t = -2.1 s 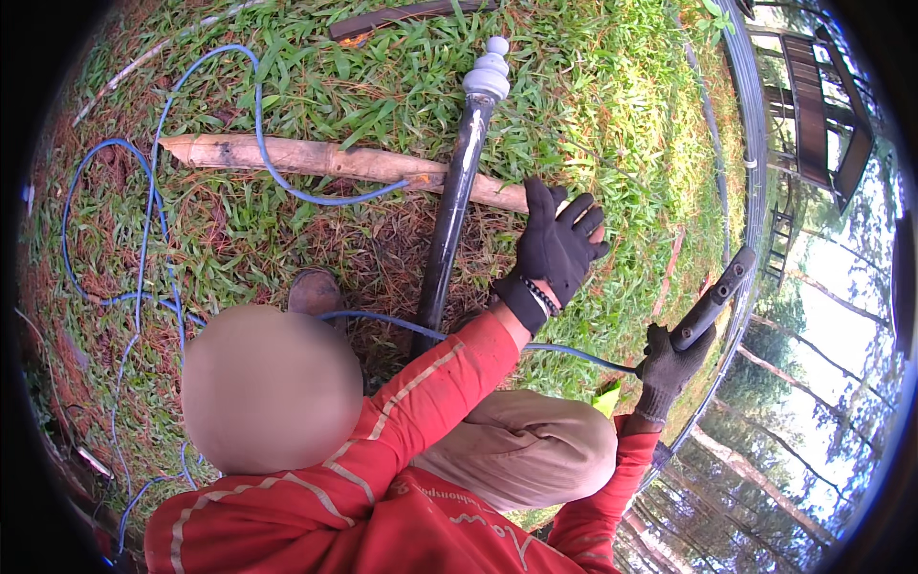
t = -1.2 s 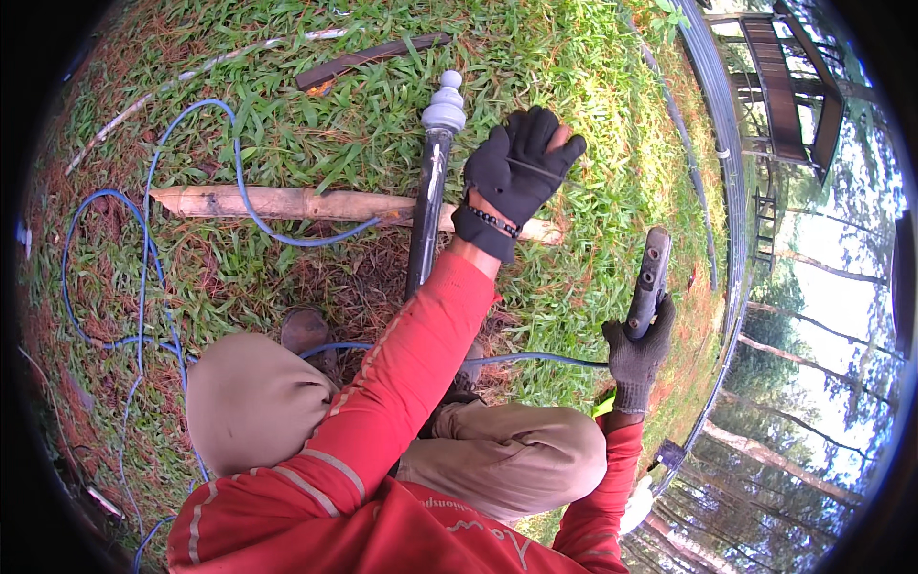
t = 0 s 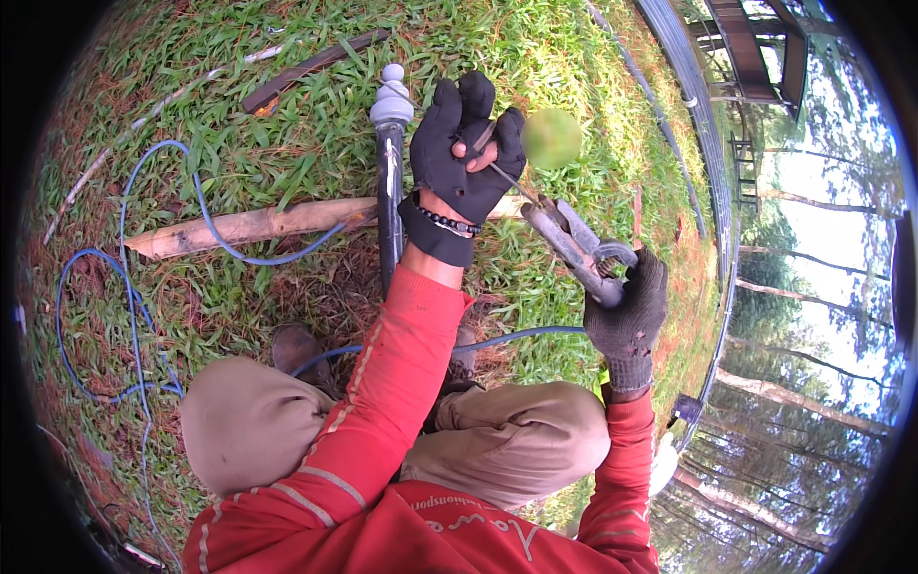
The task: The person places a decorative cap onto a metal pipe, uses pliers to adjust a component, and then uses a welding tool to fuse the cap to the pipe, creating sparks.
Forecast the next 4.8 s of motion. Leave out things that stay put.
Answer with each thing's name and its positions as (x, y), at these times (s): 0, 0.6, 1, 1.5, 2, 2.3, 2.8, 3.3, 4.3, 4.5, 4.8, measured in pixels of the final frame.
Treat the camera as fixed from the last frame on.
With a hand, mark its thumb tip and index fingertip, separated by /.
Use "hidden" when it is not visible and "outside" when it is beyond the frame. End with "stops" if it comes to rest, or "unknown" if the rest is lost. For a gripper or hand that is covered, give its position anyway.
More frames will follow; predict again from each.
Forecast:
grey welding electrode holder: (582, 258) (613, 285) (603, 304) (589, 296) (589, 299) (589, 297) (618, 279) (593, 270) (566, 276) (572, 276) (576, 275)
thin welding rod: (485, 159) (496, 177) (492, 203) (482, 178) (481, 179) (482, 180) (507, 163) (480, 200) (440, 216) (447, 218) (450, 217)
left hand: (443, 88)/(478, 87) (565, 315)/(618, 257) (579, 355)/(620, 334) (478, 117)/(523, 119) (503, 134)/(536, 131) (505, 134)/(512, 147) (477, 201)/(578, 150) (584, 364)/(612, 331) (580, 340)/(599, 327) stops
right hand: (604, 281)/(631, 253) (615, 341)/(642, 282) (611, 346)/(650, 291) (617, 323)/(648, 290) (614, 326)/(650, 292) (615, 325)/(654, 290) (608, 326)/(649, 280) (585, 324)/(615, 277) (568, 326)/(583, 283) (576, 325)/(588, 286) (580, 326)/(594, 286)

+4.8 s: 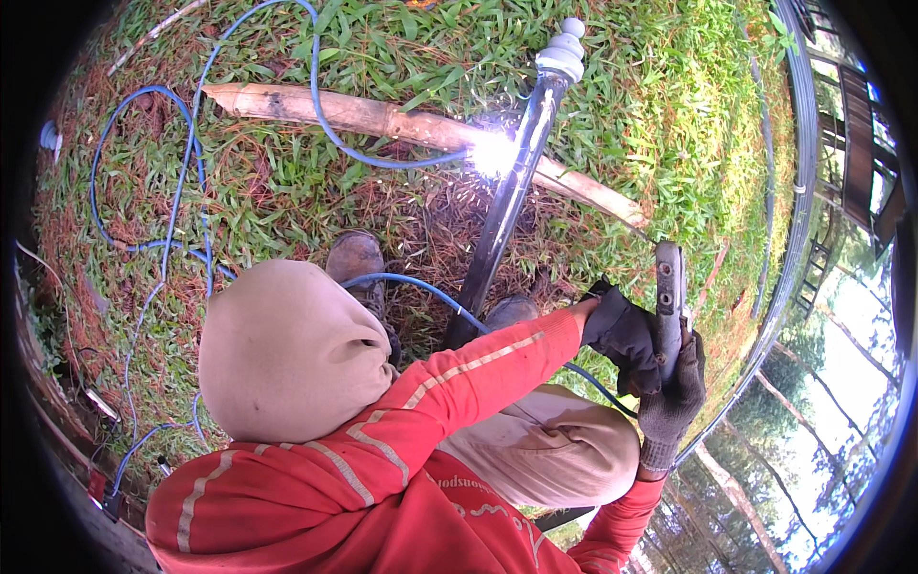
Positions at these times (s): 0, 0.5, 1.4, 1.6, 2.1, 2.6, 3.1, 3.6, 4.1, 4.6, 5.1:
grey welding electrode holder: (670, 309) (695, 313) (681, 276) (681, 276) (680, 274) (676, 272) (690, 272) (685, 269) (672, 270) (743, 333) (723, 313)
thin welding rod: (577, 194) (632, 177) (612, 141) (612, 140) (610, 137) (611, 138) (630, 144) (618, 137) (614, 142) (786, 200) (768, 199)
left hand: (646, 373)/(665, 367) (666, 369)/(682, 366) (669, 368)/(696, 349) (678, 368)/(700, 358) (671, 376)/(697, 358) (679, 356)/(707, 342) (671, 375)/(698, 356) (672, 372)/(702, 353) (674, 365)/(693, 353) (676, 383)/(721, 348) (688, 361)/(708, 337)
right hand: (657, 360)/(684, 328) (665, 360)/(710, 333) (688, 330)/(709, 308) (688, 329)/(710, 306) (679, 329)/(708, 303) (674, 326)/(707, 300) (690, 331)/(715, 305) (676, 325)/(711, 300) (672, 329)/(708, 300) (701, 351)/(721, 336) (686, 342)/(695, 323)

